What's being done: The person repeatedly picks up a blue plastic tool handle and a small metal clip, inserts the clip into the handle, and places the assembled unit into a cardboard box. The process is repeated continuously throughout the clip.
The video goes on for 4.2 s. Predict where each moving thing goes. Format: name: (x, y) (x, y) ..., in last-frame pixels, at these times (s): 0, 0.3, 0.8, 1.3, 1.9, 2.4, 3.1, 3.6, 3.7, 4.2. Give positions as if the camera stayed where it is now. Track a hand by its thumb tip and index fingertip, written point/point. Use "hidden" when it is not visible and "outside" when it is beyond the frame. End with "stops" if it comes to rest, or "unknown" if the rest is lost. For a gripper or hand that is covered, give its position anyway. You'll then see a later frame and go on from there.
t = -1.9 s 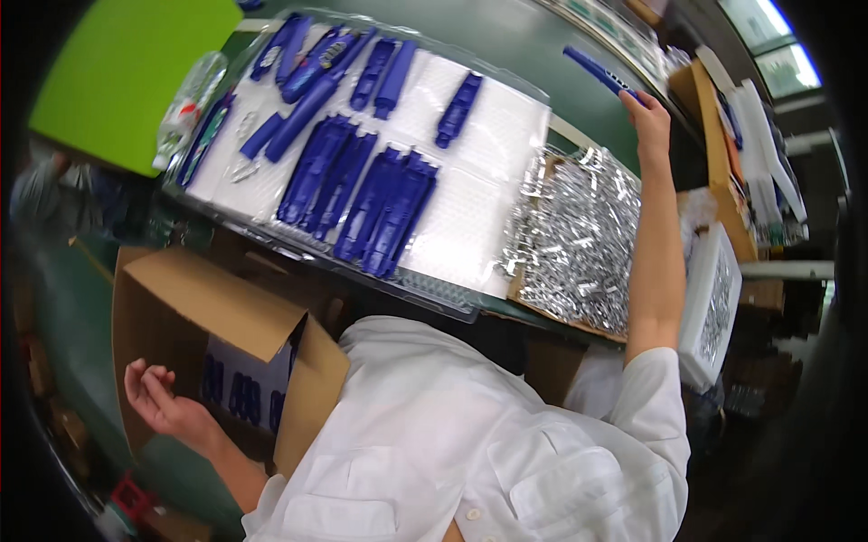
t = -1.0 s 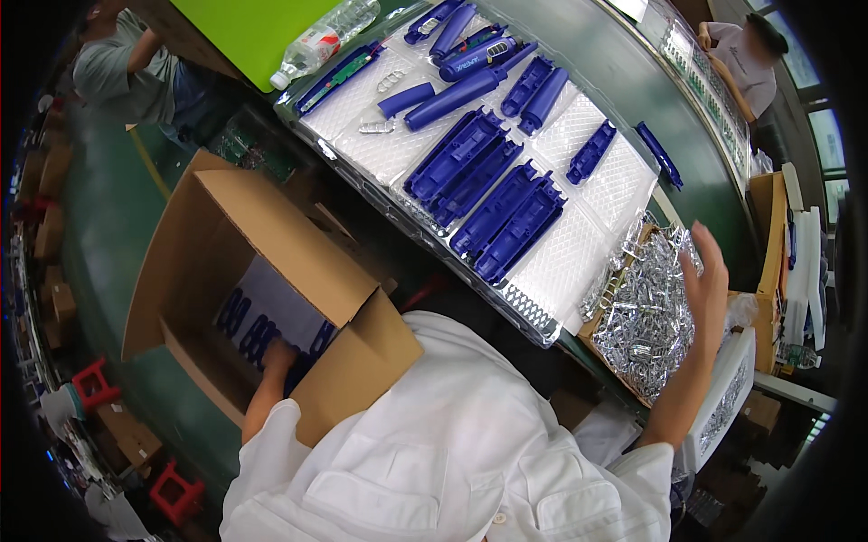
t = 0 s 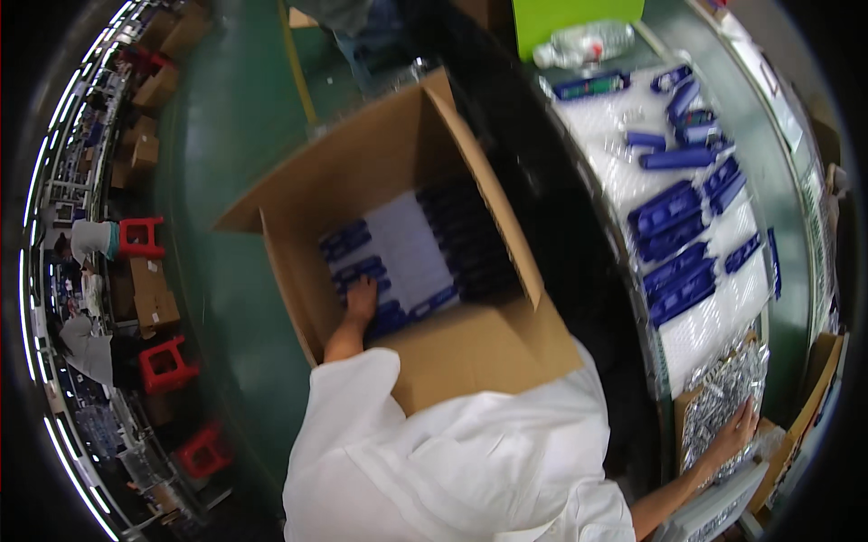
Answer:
blue plastic handle shell: (361, 280) (392, 283) (425, 271) (391, 245) (653, 372) (682, 411) (674, 428) stops
small silver metal clip: hidden hidden hidden (732, 409) (701, 430) (703, 442) (675, 431) (667, 426) (665, 425) hidden
left hand: (371, 290)/(373, 280) (400, 287)/(403, 279) (428, 260)/(425, 270) (397, 231)/(403, 242) (663, 373)/(664, 346) (684, 396)/(678, 402) (645, 425)/(664, 416) (659, 427)/(662, 424) (659, 424)/(657, 426) (654, 433)/(675, 423)
right hand: (745, 408)/(754, 400) (744, 400)/(748, 397) (731, 412)/(736, 408) (730, 415)/(734, 406) (697, 442)/(708, 439) (707, 452)/(721, 449) (681, 434)/(690, 437) (678, 427)/(698, 417) (674, 427)/(693, 417) (673, 437)/(696, 427)

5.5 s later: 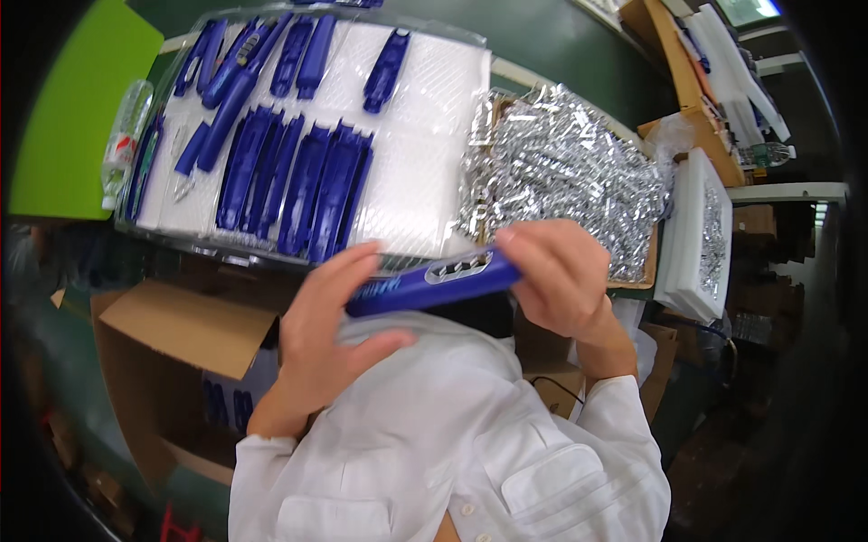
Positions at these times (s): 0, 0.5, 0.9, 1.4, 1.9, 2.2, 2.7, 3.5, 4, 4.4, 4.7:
blue plastic handle shell: (437, 282) (500, 32) (429, 28) stops
blue plastic handle shell: hidden hidden hidden hidden (247, 406) (251, 402) (239, 376) (217, 374) (275, 328) (471, 297) (484, 291)
small silver metal clip: (457, 268) (513, 39) hidden hidden hidden hidden hidden hidden hidden hidden hidden
small silver metal clip: hidden hidden hidden hidden hidden hidden hidden (533, 247) (536, 265) (518, 305) (489, 306)
left hand: (397, 331)/(365, 262) (114, 407)/(106, 400) (224, 366)/(219, 364) (250, 396)/(245, 394) (248, 414)/(236, 403) (244, 406)/(240, 400) (243, 386)/(243, 372) (196, 371)/(205, 366) (242, 344)/(268, 293) (454, 323)/(475, 283) (455, 330)/(477, 292)
right hand: (528, 253)/(520, 225) (529, 43)/(531, 51) (562, 75)/(564, 67) (591, 120)/(586, 106) (597, 114)/(595, 99) (625, 119)/(626, 106) (629, 196)/(621, 182) (537, 248)/(535, 237) (549, 268)/(552, 252) (538, 297)/(548, 288) (513, 296)/(525, 287)

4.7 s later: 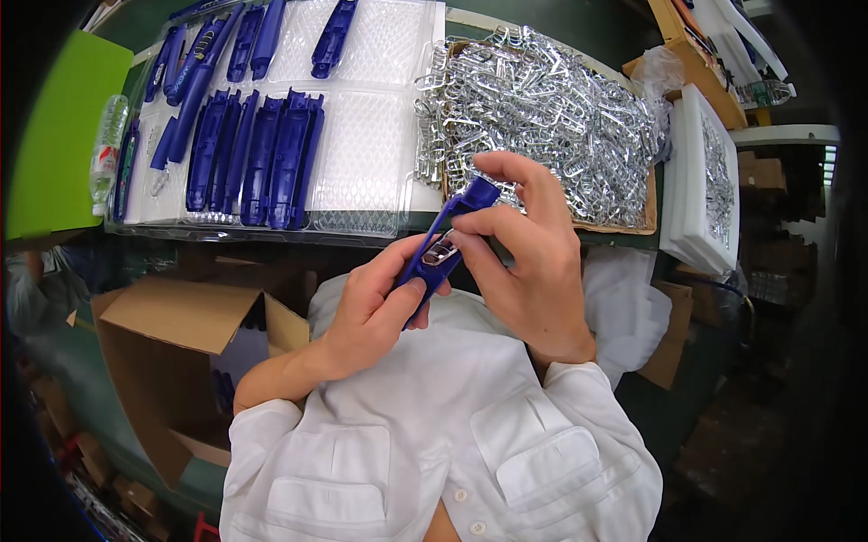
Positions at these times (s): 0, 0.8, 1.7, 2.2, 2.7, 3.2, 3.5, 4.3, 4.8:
blue plastic handle shell: (442, 237) (427, 248) (434, 260) (421, 257) (426, 253) (495, 55) outside (393, 1) (393, 1)
small silver metal clip: (439, 249) (428, 244) (447, 260) (437, 249) (435, 252) (540, 83) outside hidden hidden
left hand: (415, 283)/(438, 240) (419, 249)/(430, 261) (408, 291)/(400, 227) (396, 288)/(388, 228) (399, 283)/(389, 238) (277, 311)/(244, 266) (121, 391)/(110, 379) (265, 384)/(264, 380) (285, 401)/(278, 395)
right hand: (468, 237)/(476, 223) (431, 236)/(435, 206) (491, 270)/(503, 214) (484, 262)/(491, 210) (485, 257)/(490, 208) (584, 95)/(580, 89) outside/(539, 3) (580, 69)/(576, 61) (625, 91)/(620, 85)

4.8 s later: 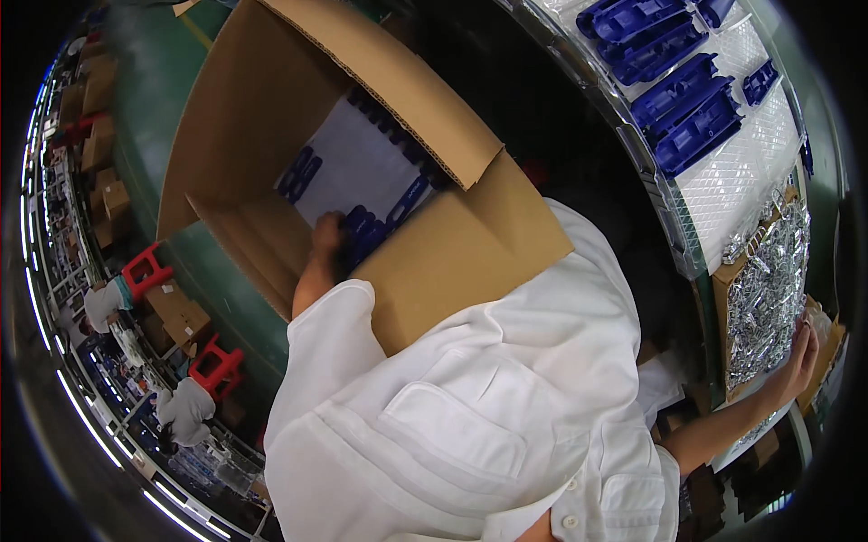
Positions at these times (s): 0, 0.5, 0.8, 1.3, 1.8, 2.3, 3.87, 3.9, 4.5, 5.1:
blue plastic handle shell: hidden (350, 215) (350, 187) (340, 166) (259, 170) (714, 317) (711, 317) (715, 321) (717, 341) (723, 328)
small silver metal clip: hidden hidden hidden (751, 308) (750, 319) (740, 346) (706, 314) (709, 321) (719, 345) (736, 329)
left hand: (344, 229)/(342, 218) (349, 214)/(346, 207) (350, 184)/(346, 174) (346, 156)/(351, 162) (257, 165)/(272, 133) (703, 322)/(710, 296) (698, 325)/(697, 314) (697, 332)/(702, 316) (683, 342)/(733, 324) (689, 328)/(736, 287)
right hand: (808, 330)/(808, 320) (781, 336)/(784, 325) (770, 342)/(774, 332) (759, 320)/(762, 313) (755, 331)/(764, 323) (748, 355)/(763, 353) (718, 318)/(735, 308) (720, 324)/(740, 313) (706, 371)/(760, 348) (733, 349)/(763, 343)

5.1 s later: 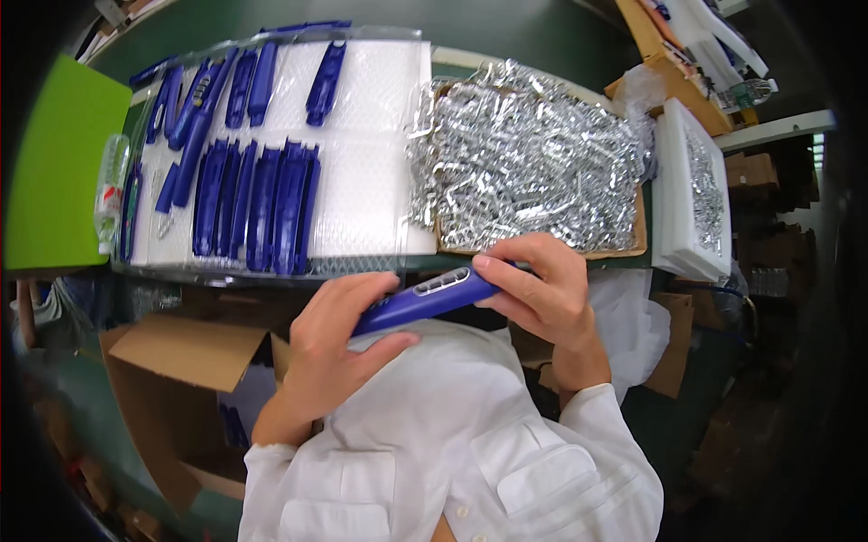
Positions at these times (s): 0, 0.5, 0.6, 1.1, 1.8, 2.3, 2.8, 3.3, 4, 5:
blue plastic handle shell: (427, 298) (497, 8) (475, 8) (394, 17) stops
blue plastic handle shell: hidden hidden hidden hidden (245, 417) (244, 414) (260, 417) (164, 409) (443, 275) (431, 279)
small silver metal clip: (442, 282) (518, 26) (494, 22) hidden hidden hidden hidden hidden hidden hidden
small silver metal clip: hidden hidden hidden hidden hidden hidden hidden (545, 205) (448, 282) (429, 282)
left hand: (400, 332)/(380, 276) (146, 411)/(134, 397) (143, 416)/(134, 402) (239, 423)/(242, 416) (247, 431)/(252, 424) (235, 415)/(242, 409) (249, 415)/(254, 413) (172, 416)/(173, 395) (419, 309)/(436, 287) (426, 295)/(437, 287)
right hand: (486, 282)/(488, 250) (533, 20)/(533, 27) (510, 17)/(511, 25) (517, 63)/(529, 65) (594, 108)/(591, 94) (599, 182)/(597, 159) (575, 205)/(575, 191) (565, 209)/(569, 194) (475, 263)/(478, 251) (441, 274)/(445, 247)

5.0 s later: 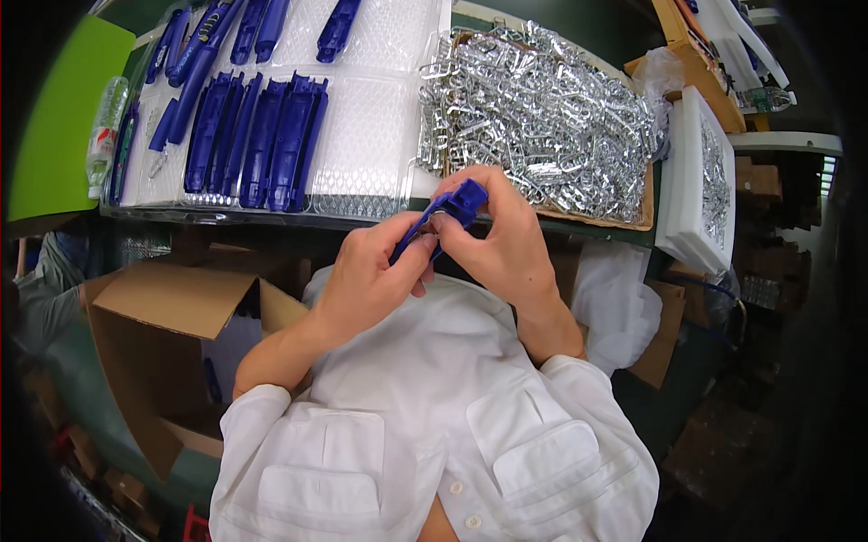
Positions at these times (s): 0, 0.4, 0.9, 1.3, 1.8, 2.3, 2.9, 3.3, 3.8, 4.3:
blue plastic handle shell: (434, 224) (434, 216) (420, 238) (412, 230) (406, 218) outside outside stops
small silver metal clip: (431, 228) (427, 224) (433, 236) (421, 234) (413, 211) outside hidden hidden hidden hidden
small silver metal clip: hidden hidden hidden hidden hidden hidden hidden hidden (574, 147) (547, 152)
left hand: (427, 240)/(439, 234) (421, 248)/(435, 222) (395, 273)/(390, 196) (376, 263)/(373, 199) (373, 260)/(361, 194) (151, 334)/(127, 316) (177, 391)/(178, 383) (239, 401)/(241, 395) (278, 400)/(277, 399) (288, 390)/(279, 385)
right hand: (445, 219)/(451, 190) (447, 209)/(453, 179) (490, 238)/(489, 203) (471, 230)/(471, 199) (483, 203)/(469, 176) outside (462, 60)/(459, 48) (507, 54)/(503, 44) (582, 140)/(575, 118) (560, 152)/(553, 132)

